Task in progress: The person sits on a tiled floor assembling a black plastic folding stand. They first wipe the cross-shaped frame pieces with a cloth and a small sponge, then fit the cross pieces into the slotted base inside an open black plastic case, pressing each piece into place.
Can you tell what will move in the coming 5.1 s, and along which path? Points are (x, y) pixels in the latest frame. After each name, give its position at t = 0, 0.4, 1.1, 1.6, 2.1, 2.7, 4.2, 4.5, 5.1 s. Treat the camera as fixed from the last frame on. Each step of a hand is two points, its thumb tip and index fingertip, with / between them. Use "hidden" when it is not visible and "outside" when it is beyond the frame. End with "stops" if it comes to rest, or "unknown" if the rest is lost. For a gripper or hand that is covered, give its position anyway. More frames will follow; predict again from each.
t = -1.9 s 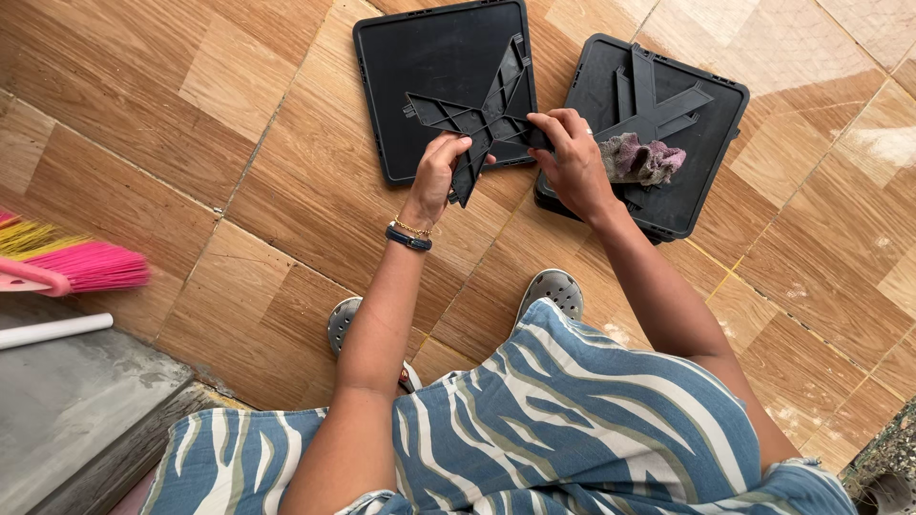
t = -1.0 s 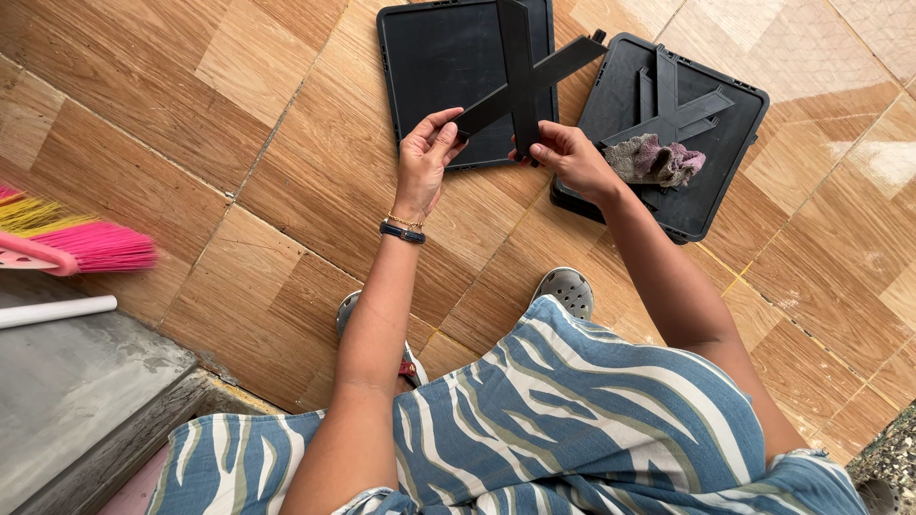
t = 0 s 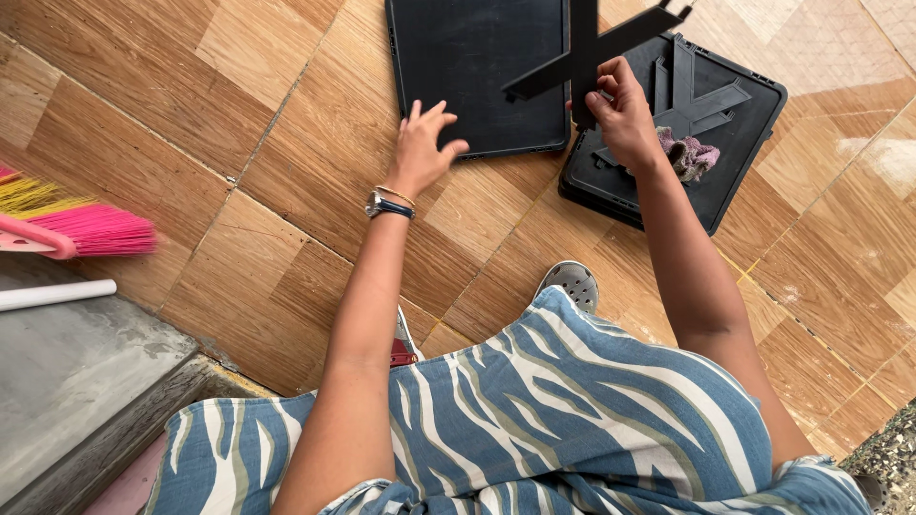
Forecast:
black plastic cross piece: (584, 59) (564, 72) (501, 103) (495, 96) (498, 97) (498, 100) (504, 132) (503, 134) (506, 139)
left hand: (469, 147)/(456, 113) (459, 156)/(443, 105) (462, 136)/(461, 125) (458, 135)/(458, 124) (461, 136)/(461, 130) (461, 139)/(459, 132) (458, 146)/(459, 138) (456, 148)/(456, 141) (456, 150)/(457, 145)
right hand: (588, 92)/(593, 82) (565, 102)/(567, 88) (523, 122)/(520, 109) (533, 126)/(527, 117) (535, 127)/(531, 117) (534, 129)/(530, 118) (532, 139)/(528, 129) (530, 139)/(530, 132) (533, 141)/(528, 136)

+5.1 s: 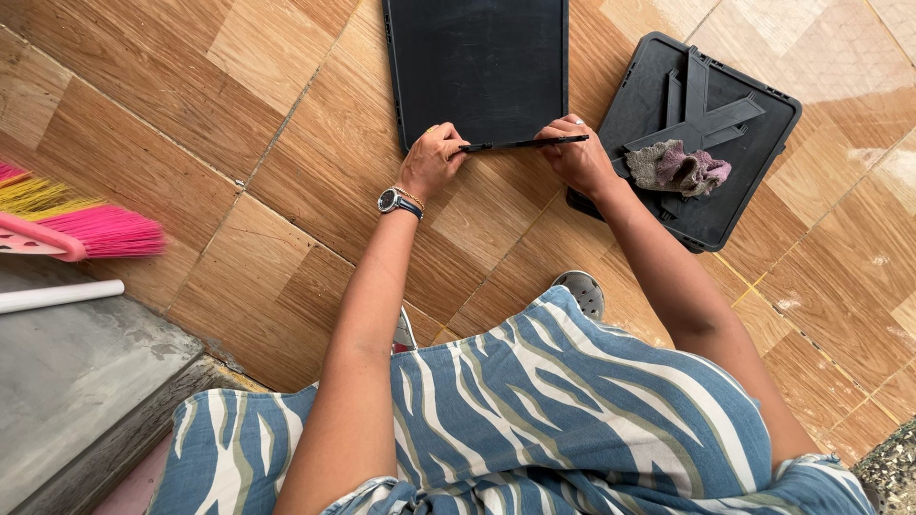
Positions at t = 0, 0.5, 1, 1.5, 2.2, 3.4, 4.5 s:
black plastic cross piece: (515, 143) (516, 145) (543, 78) (570, 65) (629, 31) stops
black square plastic tray: (478, 69) (478, 64) (451, 94) (471, 86) (532, 68) stops
black plastic cross piece: (694, 129) (694, 129) (694, 129) (694, 129) (667, 131) (635, 185) (615, 196)
purple and grey cloth: (678, 169) (678, 169) (678, 169) (678, 169) (636, 167) (683, 196) (668, 187)
left hand: (465, 153)/(467, 148) (464, 152)/(466, 147) (517, 141)/(524, 118) (492, 194)/(518, 140) (590, 158)/(602, 144) (643, 194)/(646, 172) (613, 207)/(618, 198)
right hand: (542, 146)/(537, 141) (545, 146)/(540, 143) (539, 136)/(544, 104) (558, 129)/(568, 124) (640, 190)/(657, 155) (682, 182)/(692, 182) (642, 209)/(642, 184)

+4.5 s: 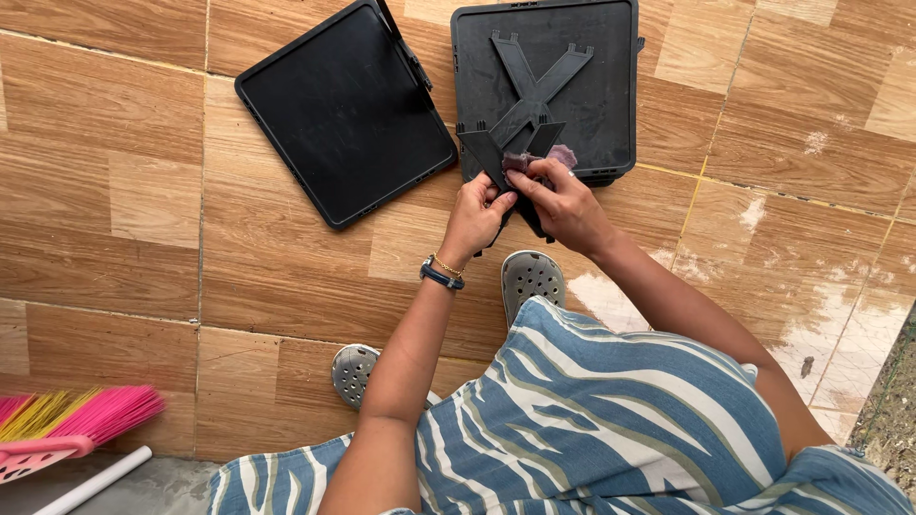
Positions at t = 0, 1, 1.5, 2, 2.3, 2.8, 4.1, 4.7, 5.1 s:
purple and grey cloth: (541, 162) (554, 160) (549, 150) (566, 167) (589, 153) (545, 180) (547, 165) (560, 155) (529, 163)
right hand: (530, 193)/(512, 175) (572, 139)/(557, 121) (551, 149)/(540, 145) (558, 155)/(555, 140) (598, 120)/(606, 116) (539, 178)/(524, 166) (544, 169)/(553, 159) (573, 132)/(564, 116) (532, 185)/(516, 167)

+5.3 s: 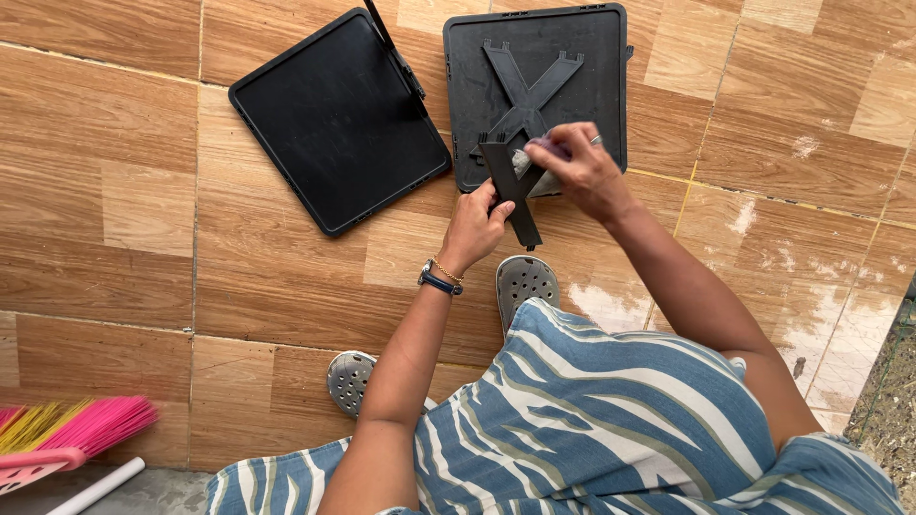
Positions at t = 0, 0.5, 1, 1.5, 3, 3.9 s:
purple and grey cloth: (535, 159) (527, 159) (556, 154) (522, 168) (509, 176) (525, 160)
right hand: (551, 157)/(529, 149) (522, 193)/(511, 169) (569, 141)/(558, 129) (529, 175)/(511, 157) (523, 197)/(501, 184) (533, 178)/(516, 161)

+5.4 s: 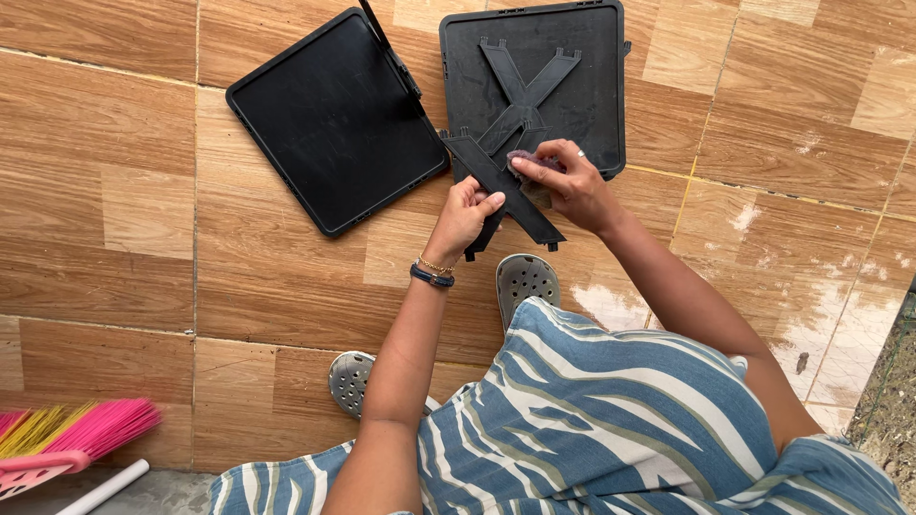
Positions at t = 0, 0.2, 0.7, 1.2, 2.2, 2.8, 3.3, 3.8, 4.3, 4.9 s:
purple and grey cloth: (527, 164) (547, 162) (560, 162) (555, 157) (530, 152) (523, 160) (560, 151) (534, 166) (506, 178) (546, 157)
right hand: (536, 180)/(512, 166) (561, 147)/(534, 137) (558, 161)/(561, 147) (561, 152)/(551, 129) (525, 185)/(514, 164) (536, 174)/(517, 158) (579, 123)/(560, 108) (545, 156)/(519, 151) (528, 191)/(503, 178) (548, 146)/(543, 122)

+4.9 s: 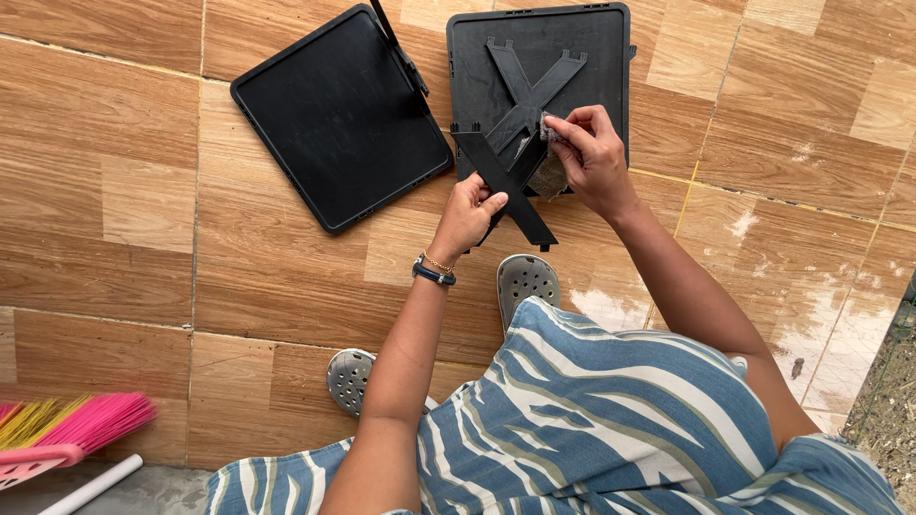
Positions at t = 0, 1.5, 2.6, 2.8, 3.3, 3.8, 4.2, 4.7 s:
purple and grey cloth: (547, 156) (559, 146) (534, 159) (558, 144) (538, 171) (516, 180) (550, 159) (516, 177)
left hand: (505, 195)/(506, 191) (500, 186)/(498, 183) (500, 189)/(503, 182) (503, 197)/(507, 188) (506, 191)/(502, 173) (499, 187)/(496, 186) (501, 196)/(504, 190) (503, 194)/(504, 186)
right hand: (549, 145)/(544, 121) (567, 126)/(558, 110) (542, 156)/(523, 148) (590, 116)/(566, 100) (535, 172)/(524, 149) (532, 188)/(504, 177) (566, 132)/(540, 122) (523, 198)/(501, 182)

